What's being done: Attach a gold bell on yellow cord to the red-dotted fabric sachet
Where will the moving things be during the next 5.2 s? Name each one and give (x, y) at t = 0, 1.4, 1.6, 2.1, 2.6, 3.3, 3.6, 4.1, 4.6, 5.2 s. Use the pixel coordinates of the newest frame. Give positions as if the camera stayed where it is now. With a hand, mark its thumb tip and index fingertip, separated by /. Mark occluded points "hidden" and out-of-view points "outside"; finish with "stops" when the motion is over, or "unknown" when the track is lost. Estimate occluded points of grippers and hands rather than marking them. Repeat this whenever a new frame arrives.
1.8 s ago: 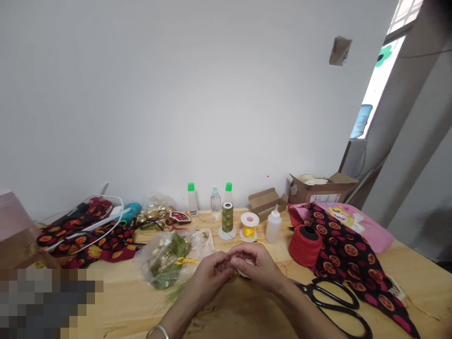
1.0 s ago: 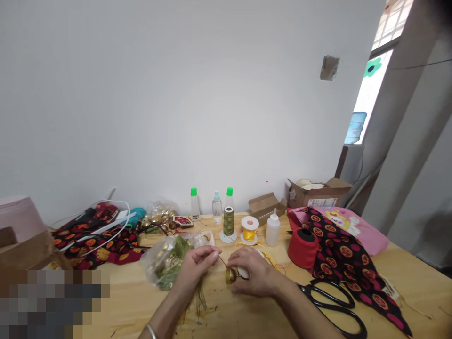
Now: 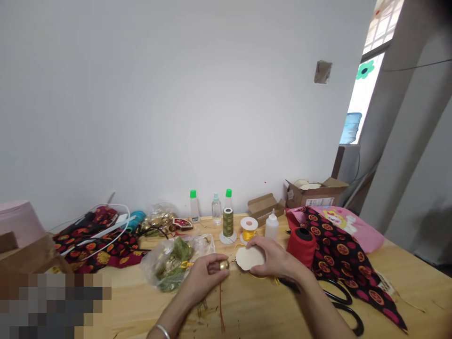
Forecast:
red-dotted fabric sachet with yellow cord: (249, 258) (241, 225) (224, 244) (214, 239) (229, 240) (247, 259) (246, 275) (247, 272) (249, 269) (250, 269)
gold bell: (224, 266) (233, 254) (215, 279) (207, 275) (220, 289) (238, 298) outside (240, 312) (247, 292) (238, 297)
left hand: (229, 271)/(228, 260) (211, 247)/(221, 245) (208, 249)/(222, 246) (211, 254)/(216, 242) (202, 244)/(220, 242) (252, 265)/(258, 246) (242, 269)/(257, 271) (243, 280)/(253, 289) (238, 283)/(240, 292) (240, 316)/outside
right hand: (256, 271)/(248, 249) (237, 228)/(231, 201) (225, 256)/(213, 216) (227, 232)/(221, 224) (227, 197)/(228, 201) (223, 209)/(235, 217) (232, 219)/(240, 226) (251, 236)/(254, 246) (255, 235)/(254, 240) (256, 233)/(257, 236)

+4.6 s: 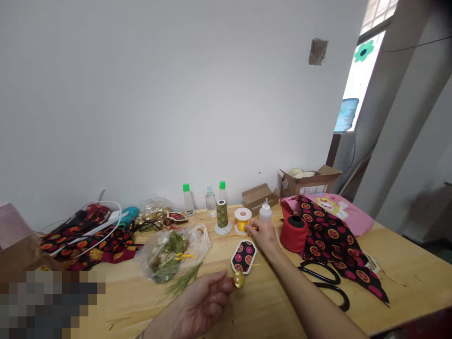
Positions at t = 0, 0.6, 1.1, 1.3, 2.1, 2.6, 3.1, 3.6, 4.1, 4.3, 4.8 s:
red-dotted fabric sachet with yellow cord: (244, 257) (244, 257) (242, 252) (242, 252) (240, 263) (240, 267) (239, 264) (241, 257) stops
gold bell: (239, 280) (230, 285) (229, 281) (228, 279) (225, 272) (224, 277) (234, 283) (234, 285) (233, 286) stops
left hand: (230, 272)/(232, 280) (232, 302)/(225, 324) (218, 268)/(213, 286) (217, 261)/(216, 275) (202, 265)/(202, 265) (209, 257)/(210, 262) (219, 276)/(228, 282) (228, 289)/(234, 288) (230, 291)/(231, 294) (230, 294)/(232, 296) (231, 293)/(236, 296)
right hand: (248, 225)/(248, 230) (249, 223)/(250, 226) (213, 279)/(213, 280) (218, 275)/(219, 283) (228, 241)/(227, 250) (233, 256)/(235, 266) (234, 290)/(229, 273) (232, 277)/(232, 279) (232, 280)/(231, 281) (234, 286)/(230, 282) (239, 284)/(232, 282)

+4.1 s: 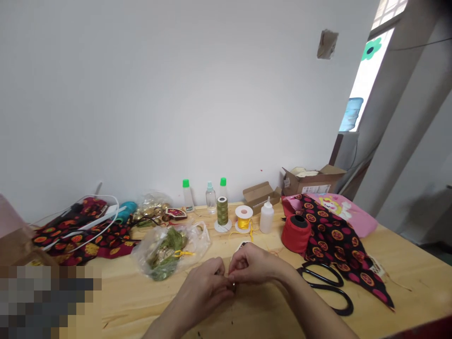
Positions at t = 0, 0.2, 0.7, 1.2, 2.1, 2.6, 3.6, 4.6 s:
gold bell: (232, 285) (232, 289) (235, 288) (234, 287) (231, 282) (234, 280) hidden (230, 275)
left hand: (229, 290)/(230, 294) (229, 294)/(231, 296) (230, 293)/(235, 295) (228, 298)/(232, 301) (228, 294)/(229, 296) (229, 285)/(228, 294) (228, 273)/(228, 280) (227, 270)/(228, 273)
right hand: (232, 279)/(230, 280) (234, 285)/(230, 281) (239, 283)/(231, 281) (238, 278)/(234, 276) (237, 298)/(228, 279) (240, 300)/(229, 286) (230, 284)/(229, 273) (234, 268)/(228, 270)

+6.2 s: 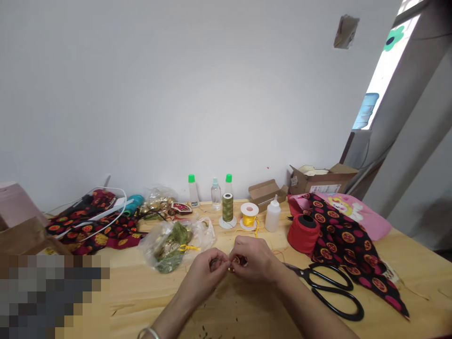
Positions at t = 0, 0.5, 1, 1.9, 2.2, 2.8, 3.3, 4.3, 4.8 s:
gold bell: (232, 267) (231, 266) (228, 268) (231, 273) (229, 273) (231, 274) (230, 270) (235, 278) (234, 276)
left hand: (228, 263)/(228, 268) (228, 259)/(228, 264) (228, 260)/(228, 265) (229, 263)/(230, 269) (229, 263)/(230, 271) (232, 264)/(233, 272) (230, 264)/(229, 271) (237, 272)/(239, 277) (235, 268)/(238, 275)
right hand: (236, 262)/(232, 264) (235, 258)/(231, 262) (242, 278)/(233, 268) (235, 256)/(238, 258) (234, 256)/(238, 258) (230, 258)/(234, 261) (236, 252)/(236, 253) (252, 224)/(251, 222) (237, 258)/(227, 247)

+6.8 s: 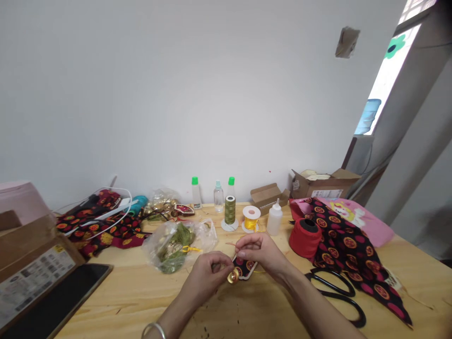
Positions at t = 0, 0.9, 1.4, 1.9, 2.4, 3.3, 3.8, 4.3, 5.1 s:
red-dotted fabric sachet with yellow cord: (245, 266) (243, 266) (243, 269) (243, 265) (246, 263) (249, 257) stops
left hand: (233, 265)/(234, 272) (230, 266)/(233, 272) (232, 266)/(235, 266) (233, 268)/(233, 262) (234, 271)/(237, 268) (235, 273)/(233, 261) (233, 270)/(230, 259) (232, 270)/(230, 259) (236, 272)/(239, 261)
right hand: (239, 257)/(238, 248) (236, 255)/(237, 248) (232, 260)/(233, 254) (237, 255)/(239, 250) (236, 247)/(240, 242) (246, 285)/(242, 285) (250, 281)/(242, 278) (247, 275)/(240, 273) (243, 271)/(235, 273)

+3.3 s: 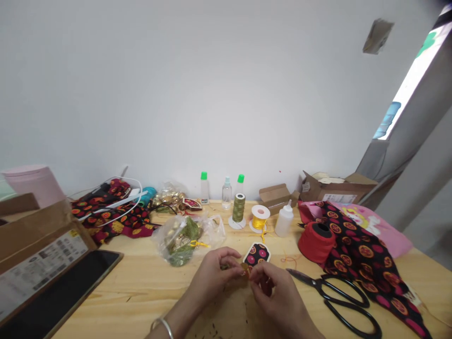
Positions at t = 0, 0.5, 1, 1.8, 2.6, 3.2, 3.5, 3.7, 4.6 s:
left hand: (245, 271)/(242, 259) (243, 268)/(240, 256) (241, 268)/(239, 256) (246, 270)/(249, 260) (246, 270)/(251, 269) (247, 269)/(249, 273) (247, 266)/(246, 272) (248, 265)/(246, 272) (246, 263)/(245, 268)
right hand: (256, 285)/(252, 285) (259, 281)/(252, 277) (257, 274)/(249, 271) (253, 270)/(245, 272) (258, 270)/(253, 271) (256, 269)/(249, 266) (261, 273)/(254, 273) (262, 272)/(255, 275) (259, 268)/(252, 266)

